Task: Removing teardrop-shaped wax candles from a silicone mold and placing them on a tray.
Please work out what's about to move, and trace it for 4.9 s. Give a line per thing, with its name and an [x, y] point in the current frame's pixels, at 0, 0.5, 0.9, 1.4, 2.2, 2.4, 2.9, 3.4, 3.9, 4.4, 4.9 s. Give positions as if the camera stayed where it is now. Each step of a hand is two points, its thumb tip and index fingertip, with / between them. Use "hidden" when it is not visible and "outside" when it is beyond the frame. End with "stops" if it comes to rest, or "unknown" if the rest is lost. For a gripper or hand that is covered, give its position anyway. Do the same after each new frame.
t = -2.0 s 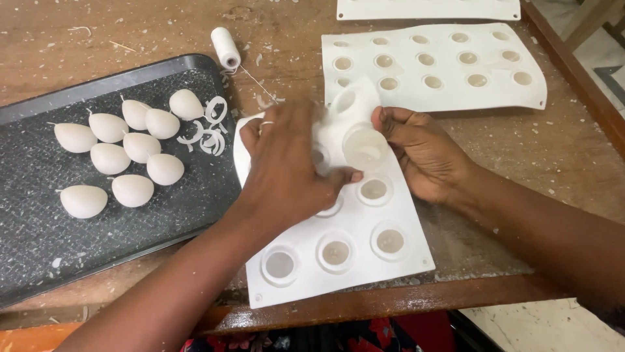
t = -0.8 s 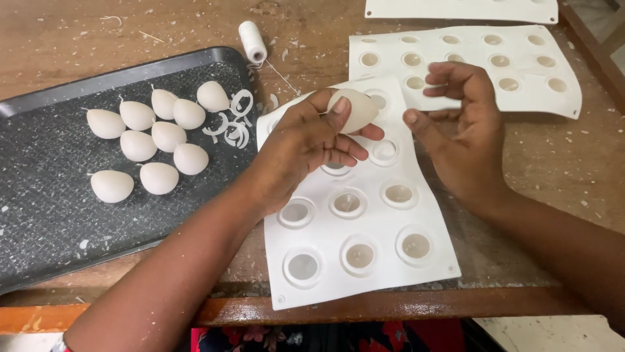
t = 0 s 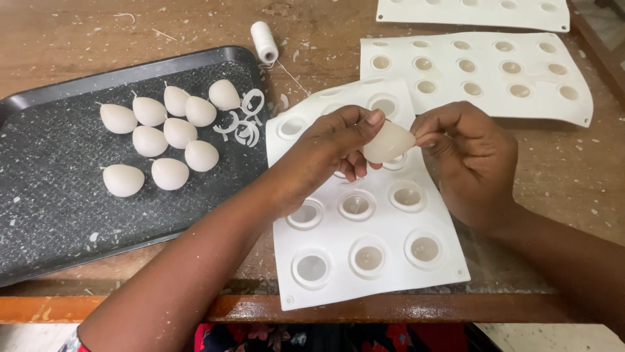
white silicone mold: [361, 191] [361, 191] [361, 191] [361, 191] [361, 191] [361, 191] [361, 191] [358, 193] [354, 184] stops
teardrop wax candle: [389, 141] [394, 157] [395, 159] [391, 170] [235, 150] stops
left hand: [379, 114]/[381, 140] [259, 38]/[289, 69] [377, 141]/[374, 118] [402, 200]/[399, 162] [230, 170]/[236, 132] [230, 169]/[237, 136] [228, 173]/[240, 137] [383, 196]/[391, 169] [398, 222]/[420, 129] [398, 213]/[395, 150] [398, 204]/[397, 159]
right hand: [426, 136]/[422, 139] [424, 131]/[418, 139] [422, 134]/[416, 141] [425, 143]/[425, 144] [401, 162]/[405, 163] [398, 162]/[403, 162] [404, 157]/[403, 147] [417, 216]/[441, 226] [414, 187]/[403, 166] [418, 161]/[418, 167] [415, 135]/[402, 144]

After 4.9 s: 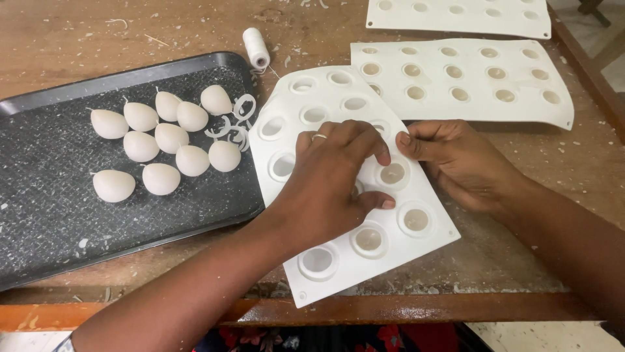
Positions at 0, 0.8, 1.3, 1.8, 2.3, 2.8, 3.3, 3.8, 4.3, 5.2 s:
white silicone mold: [344, 184] [344, 183] [348, 184] [347, 185] [332, 172] [341, 183] [348, 188] [348, 184] [344, 185] [339, 186]
teardrop wax candle: [392, 173] [394, 174] [397, 176] [397, 177] [380, 173] [387, 182] [395, 181] [393, 178] [390, 184] [388, 189]
left hand: [386, 206]/[384, 161] [377, 200]/[392, 142] [367, 196]/[387, 149] [361, 199]/[383, 148] [357, 192]/[377, 140] [371, 207]/[391, 152] [382, 201]/[394, 129] [395, 203]/[349, 112] [380, 207]/[360, 155] [357, 192]/[364, 160]
right hand: [402, 138]/[390, 147] [395, 137]/[389, 150] [398, 134]/[391, 154] [393, 136]/[384, 150] [392, 149]/[384, 154] [403, 147]/[385, 155] [404, 139]/[385, 170] [409, 129]/[388, 153] [396, 136]/[381, 154] [397, 138]/[382, 151]

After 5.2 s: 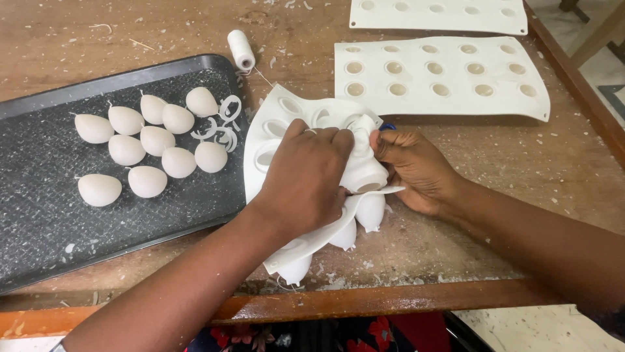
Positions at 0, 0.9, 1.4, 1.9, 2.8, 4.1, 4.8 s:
white silicone mold: [320, 184] [324, 180] [323, 181] [324, 180] [337, 176] [327, 178] [322, 181]
teardrop wax candle: [367, 186] [374, 165] hidden hidden [378, 168] [367, 155] [359, 159]
thin ring of excess wax: hidden [386, 192] [388, 203] [378, 177] hidden hidden hidden
left hand: [335, 189]/[341, 157] [360, 188]/[355, 99] [360, 188]/[396, 190] [372, 175]/[381, 166] [330, 137]/[336, 104] [374, 206]/[390, 115] [377, 204]/[374, 114]
right hand: [375, 135]/[362, 149] [377, 126]/[359, 139] [377, 125]/[363, 156] [377, 128]/[371, 155] [393, 114]/[365, 137] [378, 172]/[370, 162] [375, 170]/[362, 169]

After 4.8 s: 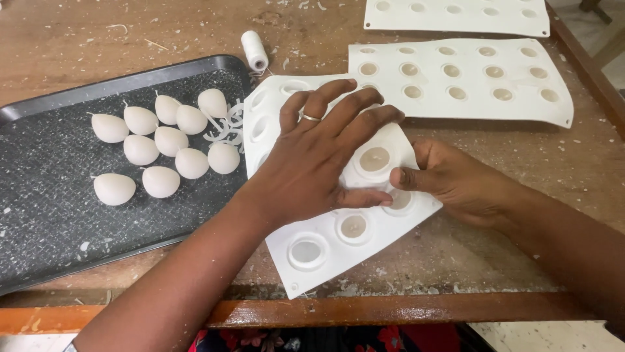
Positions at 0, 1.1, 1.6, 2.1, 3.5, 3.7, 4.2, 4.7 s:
white silicone mold: [337, 181] [334, 183] [334, 183] [334, 185] [345, 166] [346, 167] [344, 162] [345, 160]
teardrop wax candle: [374, 159] [379, 155] [378, 162] [371, 169] [329, 124] [278, 94] [170, 75] [180, 84]
left hand: [394, 205]/[393, 114] [399, 207]/[389, 100] [392, 217]/[375, 114] [382, 224]/[381, 114] [355, 148]/[347, 114] [312, 111]/[289, 79] [199, 72]/[176, 67] [202, 88]/[188, 73]
right hand: [392, 171]/[377, 170] [386, 177]/[376, 174] [387, 182]/[374, 162] [386, 188]/[370, 158] [394, 163]/[383, 151] [394, 166]/[382, 153] [394, 166]/[387, 158] [395, 166]/[389, 160]

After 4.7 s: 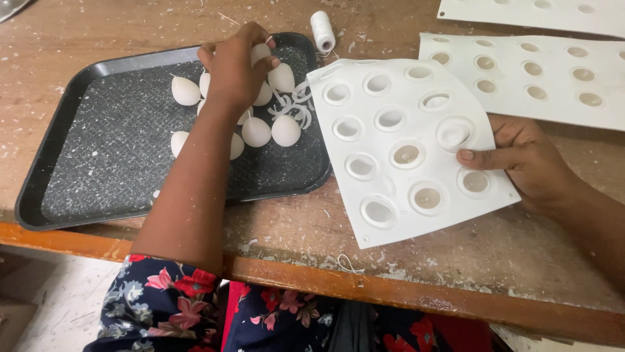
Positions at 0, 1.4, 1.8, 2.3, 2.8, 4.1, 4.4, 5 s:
white silicone mold: [408, 149] [414, 157] [417, 151] [419, 133] [430, 120] [421, 136] stops
teardrop wax candle: [260, 55] [251, 71] stops
left hand: [275, 61]/[265, 46] [379, 105]/[372, 95] [361, 116]/[317, 157] [389, 117]/[355, 142] [419, 131]/[400, 109] [426, 173]/[417, 134] [428, 176]/[424, 136] [430, 181]/[430, 137]
right hand: [464, 159]/[456, 154] [463, 141]/[461, 122] [478, 126]/[491, 82] [455, 138]/[454, 99] [455, 143]/[453, 100] [443, 171]/[447, 146] [445, 168]/[454, 151] [451, 158]/[436, 151]

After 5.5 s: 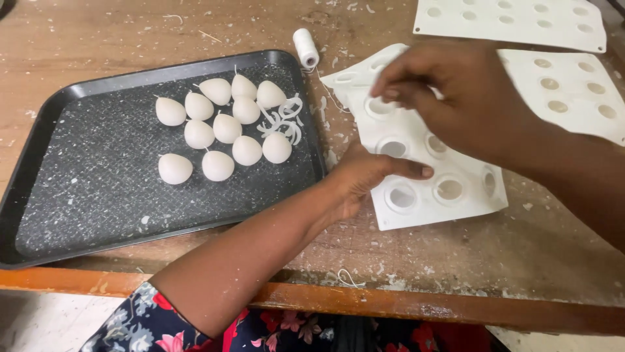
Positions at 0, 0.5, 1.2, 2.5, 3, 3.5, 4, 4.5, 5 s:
white silicone mold: [420, 139] [416, 146] [401, 134] [416, 139] [423, 142] [427, 141] [424, 127] [427, 127] [422, 128]
left hand: [426, 178]/[420, 151] [401, 126]/[419, 138] [396, 130]/[396, 122] [405, 134]/[398, 127] [405, 140]/[407, 136] [417, 135]/[417, 132] [429, 160]/[419, 128] [416, 160]/[404, 125] [413, 160]/[404, 127]
right hand: [395, 87]/[382, 88] [312, 76]/[300, 75] [419, 141]/[413, 120] [432, 138]/[426, 130] [377, 110]/[373, 103] [336, 64]/[337, 59] [469, 127]/[461, 110] [463, 138]/[448, 116] [457, 140]/[461, 135]

